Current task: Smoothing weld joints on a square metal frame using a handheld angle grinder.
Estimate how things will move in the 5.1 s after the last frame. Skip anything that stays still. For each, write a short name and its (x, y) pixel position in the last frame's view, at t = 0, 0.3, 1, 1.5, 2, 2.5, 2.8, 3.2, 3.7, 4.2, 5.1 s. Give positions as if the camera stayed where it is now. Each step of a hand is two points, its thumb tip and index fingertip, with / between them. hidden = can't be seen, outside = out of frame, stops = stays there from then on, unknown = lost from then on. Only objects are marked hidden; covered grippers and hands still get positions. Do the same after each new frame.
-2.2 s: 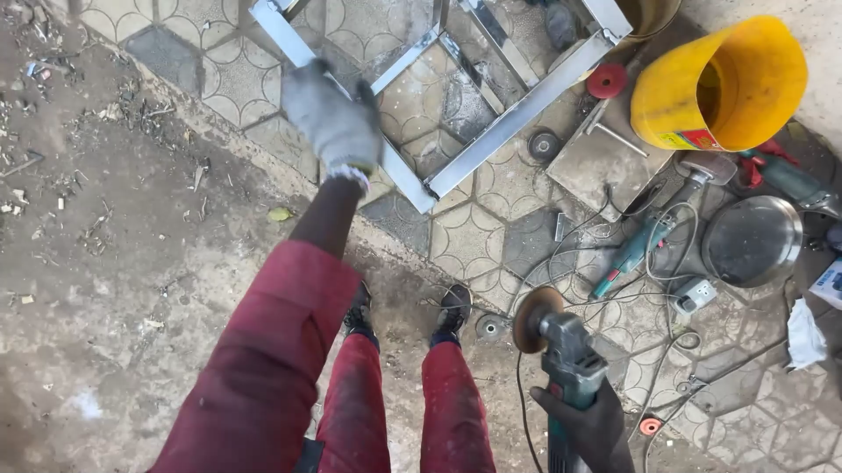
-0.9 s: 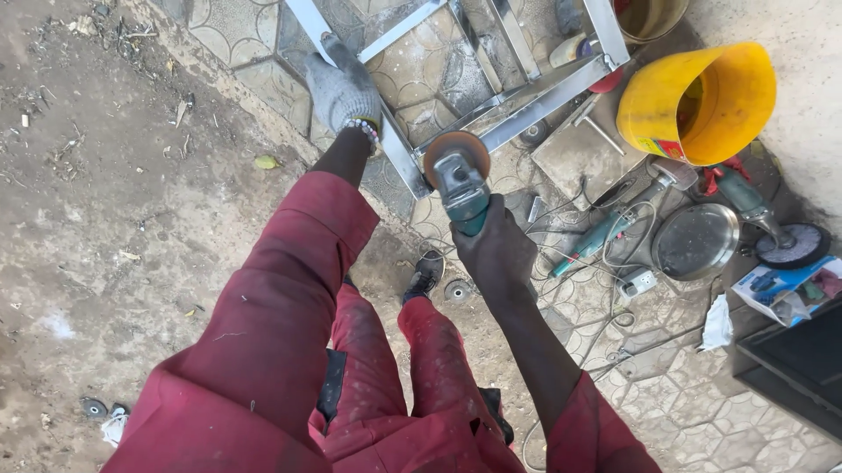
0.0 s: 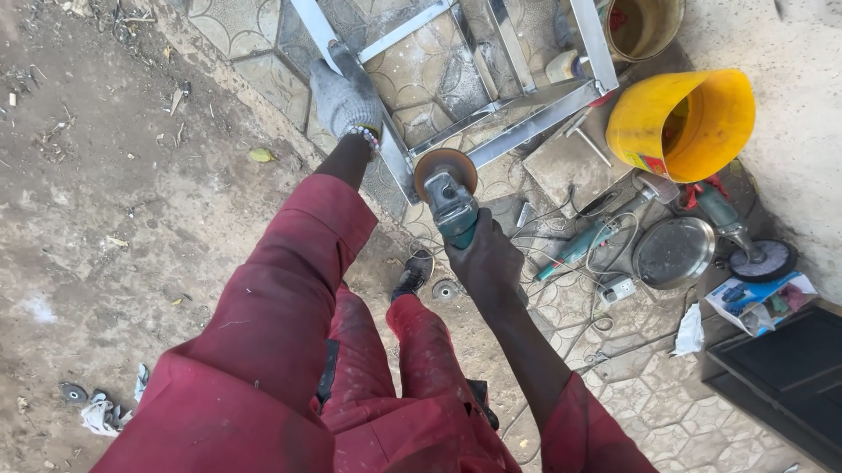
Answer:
teal angle grinder with brown disc: (450, 200) (449, 197) (452, 199) (411, 235) (423, 212) (414, 206) (436, 194) (437, 195) (404, 215) (387, 214) (459, 204)
left hand: (329, 45)/(334, 63) (328, 44)/(332, 63) (326, 45)/(326, 63) (319, 55)/(325, 83) (273, 374)/(269, 386) (250, 312)/(260, 327) (266, 317)/(265, 327) (453, 302)/(417, 320) (456, 274)/(420, 267) (434, 261)/(402, 258) (512, 257)/(465, 248)
right hand: (444, 241)/(479, 222) (446, 237)/(480, 216) (440, 233)/(477, 218) (395, 272)/(436, 254) (405, 252)/(434, 228) (400, 240)/(430, 221) (417, 230)/(447, 211) (413, 229)/(443, 212) (400, 232)/(431, 218) (380, 238)/(409, 223) (485, 215)/(467, 217)

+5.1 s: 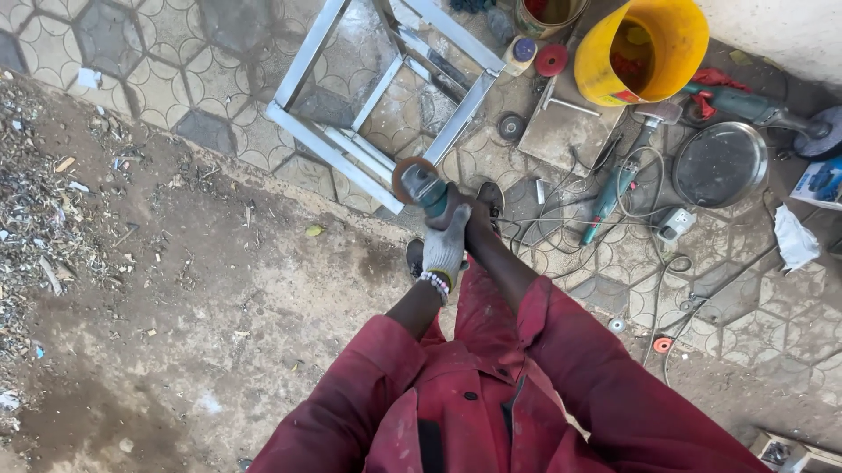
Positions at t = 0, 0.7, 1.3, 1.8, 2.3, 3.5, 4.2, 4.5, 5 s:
teal angle grinder with brown disc: (425, 185) (491, 90) (494, 83) (507, 66) (499, 99) (482, 124) (467, 154) (463, 155) (470, 179)
left hand: (472, 205)/(450, 218) (559, 83)/(519, 115) (565, 78)/(518, 119) (565, 77)/(521, 117) (572, 91)/(531, 134) (539, 128)/(512, 163) (440, 226)/(446, 224) (392, 220)/(390, 218) (407, 212)/(402, 203)
right hand: (444, 184)/(442, 194) (490, 118)/(497, 123) (492, 98)/(502, 105) (506, 84)/(512, 91) (494, 140)/(509, 118) (486, 120)/(504, 126) (461, 190)/(478, 161) (454, 195)/(475, 165) (457, 225)/(480, 190)

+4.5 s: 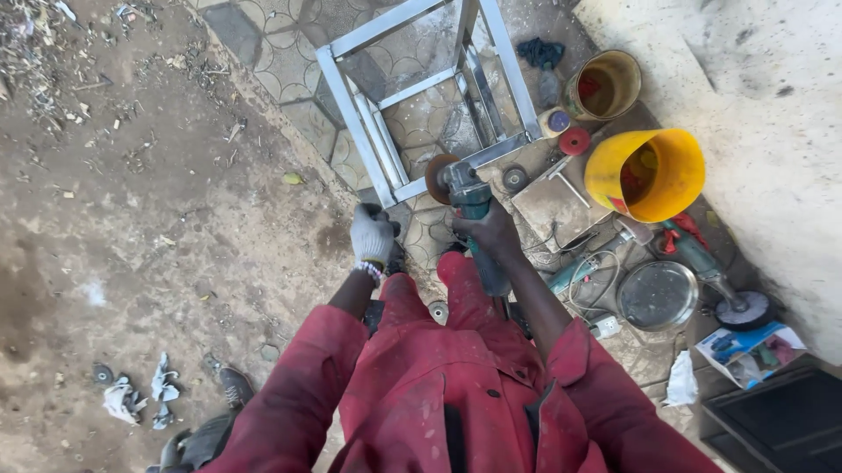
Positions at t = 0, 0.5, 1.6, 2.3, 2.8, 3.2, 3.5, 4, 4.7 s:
teal angle grinder with brown disc: (467, 192) (464, 217) (491, 214) (502, 214) (465, 207) (431, 199) (423, 197) (419, 196) (414, 196)
left hand: (374, 213)/(372, 211) (391, 213)/(390, 203) (389, 194)/(397, 198) (388, 197)/(398, 199) (367, 218)/(367, 212) (384, 238)/(393, 246) (436, 231)/(436, 252) (446, 220)/(446, 244) (441, 221)/(442, 246)
right hand: (442, 223)/(472, 205) (433, 250)/(466, 230) (473, 249)/(499, 225) (487, 250)/(510, 228) (449, 244)/(475, 222) (433, 228)/(455, 207) (433, 219)/(448, 205) (436, 215)/(442, 206) (434, 216)/(439, 205)

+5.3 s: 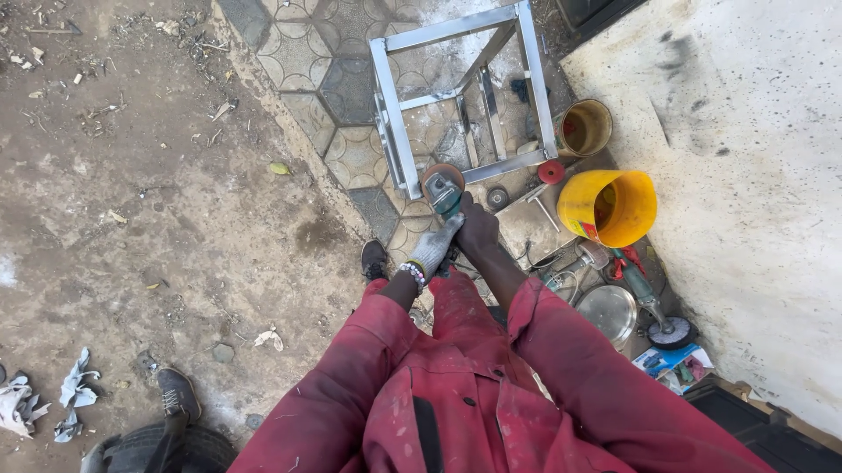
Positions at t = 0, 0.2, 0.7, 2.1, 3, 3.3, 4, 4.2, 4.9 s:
teal angle grinder with brown disc: (443, 193) (440, 193) (433, 214) (423, 214) (428, 211) (430, 211) (413, 216) (414, 216) (421, 216)
left hand: (463, 221)/(456, 246) (462, 218)/(456, 245) (459, 233)/(449, 257) (446, 240)/(436, 260) (444, 240)/(439, 269) (444, 240)/(444, 269) (426, 249)/(422, 275) (423, 252)/(417, 275) (434, 251)/(431, 279)
right hand: (458, 215)/(462, 206) (453, 213)/(459, 203) (444, 239)/(453, 224) (423, 241)/(436, 227) (416, 234)/(439, 222) (416, 235)/(438, 224) (394, 239)/(416, 229) (394, 241)/(415, 229) (394, 247)/(416, 229)

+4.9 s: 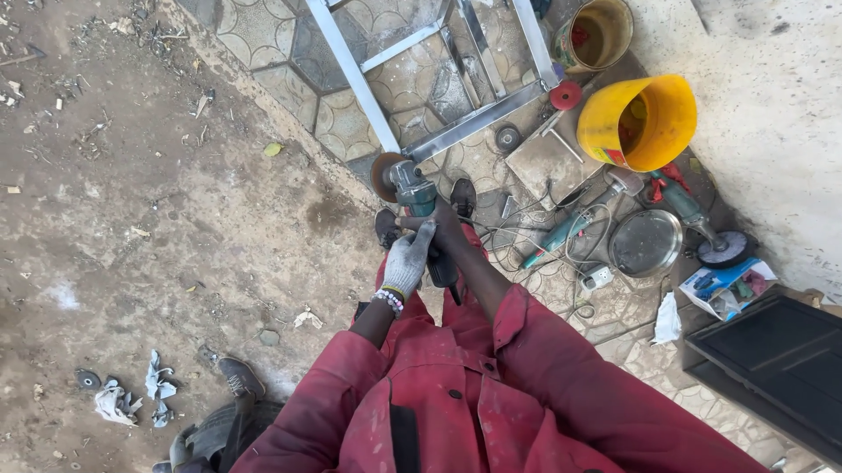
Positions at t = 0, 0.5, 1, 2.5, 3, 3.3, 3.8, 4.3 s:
teal angle grinder with brown disc: (412, 187) (447, 162) (421, 179) (537, 110) (543, 109) (538, 110) (508, 121) (446, 167)
left hand: (431, 224)/(434, 252) (441, 230)/(445, 256) (431, 252)/(431, 270) (419, 252)/(422, 271) (418, 250)/(420, 268) (416, 257)/(419, 275) (408, 254)/(411, 270) (406, 262)/(407, 279)
right hand: (390, 225)/(411, 200) (423, 194)/(448, 181) (404, 218)/(436, 196) (514, 142)/(536, 129) (520, 136)/(536, 128) (515, 141)/(532, 130) (481, 155)/(507, 139) (436, 203)/(455, 182)

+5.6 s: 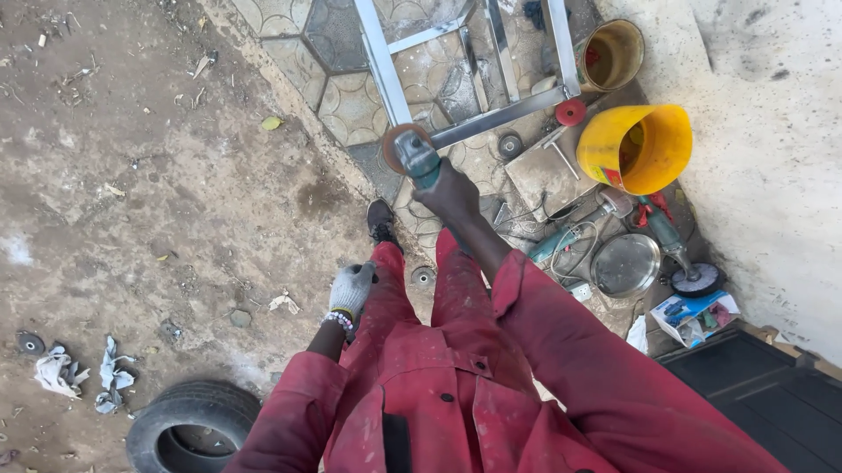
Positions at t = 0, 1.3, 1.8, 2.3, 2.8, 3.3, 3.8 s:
teal angle grinder with brown disc: (417, 156) (429, 161) (428, 162) (430, 168) (413, 154) (428, 145) (433, 173)
left hand: (375, 265)/(378, 283) (361, 276)/(367, 292) (355, 274)/(360, 291) (355, 276)/(360, 293) (348, 278)/(353, 293) (351, 283)/(355, 300) (358, 267)/(360, 284)
right hand: (414, 189)/(432, 173) (417, 196)/(442, 179) (422, 196)/(443, 177) (422, 200)/(446, 184) (408, 188)/(429, 170) (418, 178)/(441, 164) (427, 203)/(448, 187)

